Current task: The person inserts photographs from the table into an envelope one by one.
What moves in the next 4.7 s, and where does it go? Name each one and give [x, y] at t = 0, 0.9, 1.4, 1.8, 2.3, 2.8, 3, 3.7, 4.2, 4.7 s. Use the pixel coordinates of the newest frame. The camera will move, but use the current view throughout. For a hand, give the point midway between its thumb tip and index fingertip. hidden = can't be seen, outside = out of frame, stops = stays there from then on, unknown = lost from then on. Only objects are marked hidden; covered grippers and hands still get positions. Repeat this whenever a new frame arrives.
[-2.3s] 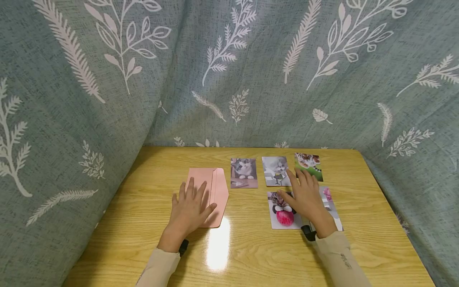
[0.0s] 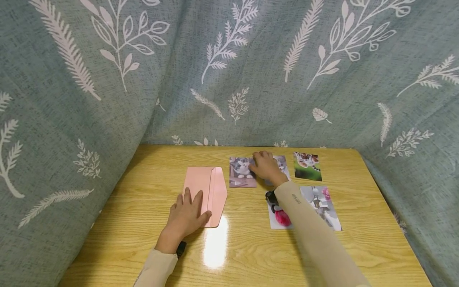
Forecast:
gray and white cat photo: [242, 172] [243, 171] [244, 171] [244, 170] [243, 174] [236, 182] [234, 183] [225, 188] [222, 190] [220, 191]
right hand: [244, 159] [245, 160] [248, 158] [250, 157] [250, 161] [244, 168] [241, 169] [232, 173] [227, 175] [224, 176]

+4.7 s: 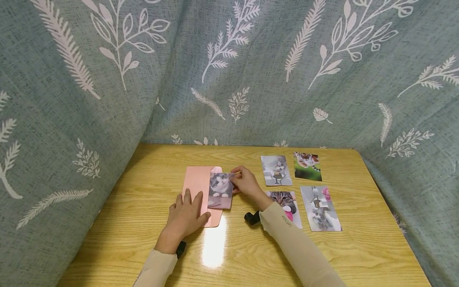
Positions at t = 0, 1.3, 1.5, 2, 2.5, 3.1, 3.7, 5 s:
gray and white cat photo: [220, 191] [214, 193] [214, 193] stops
right hand: [224, 175] [212, 176] [211, 176] [209, 176] [209, 174] [213, 177] [213, 182] [207, 181]

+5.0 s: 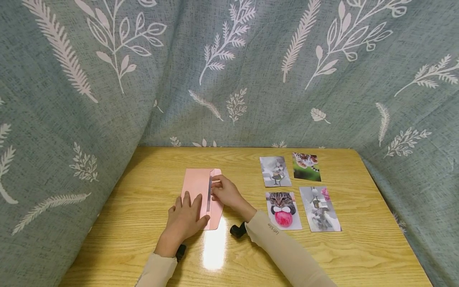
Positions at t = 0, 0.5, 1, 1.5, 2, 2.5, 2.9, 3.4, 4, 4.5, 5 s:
right hand: [206, 183] [205, 184] [212, 182] [229, 174] [253, 164] [272, 156] stops

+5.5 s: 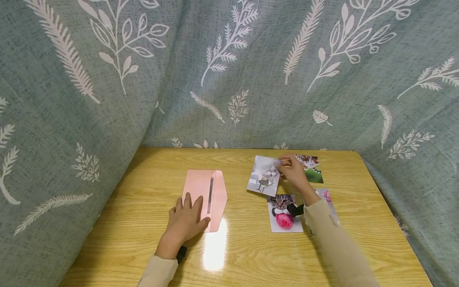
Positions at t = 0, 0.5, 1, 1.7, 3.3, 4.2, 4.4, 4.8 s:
gray anime character photo: [264, 176] [255, 182] [245, 185] [232, 190] [219, 196] [217, 196] stops
right hand: [272, 161] [263, 167] [253, 170] [240, 174] [222, 179] [215, 179] stops

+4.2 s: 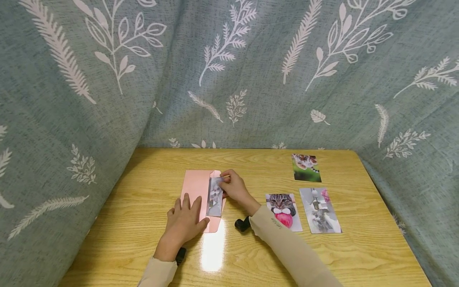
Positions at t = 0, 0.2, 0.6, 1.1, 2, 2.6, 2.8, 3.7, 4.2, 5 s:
right hand: [214, 179] [213, 179] [211, 180] [210, 180] [215, 182] [213, 189] [212, 189] [207, 188] stops

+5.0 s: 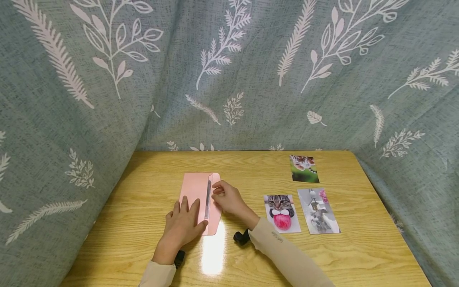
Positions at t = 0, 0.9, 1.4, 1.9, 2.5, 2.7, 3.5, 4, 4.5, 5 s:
photo of tabby cat with pink ball: [282, 214] [282, 214] [282, 214] [282, 214] [282, 214] [282, 214] [283, 213] [282, 214] [277, 214] [269, 208]
right hand: [207, 191] [236, 190] [259, 194] [276, 194] [284, 196] [283, 198] [287, 197] [284, 196] [279, 194] [272, 190]

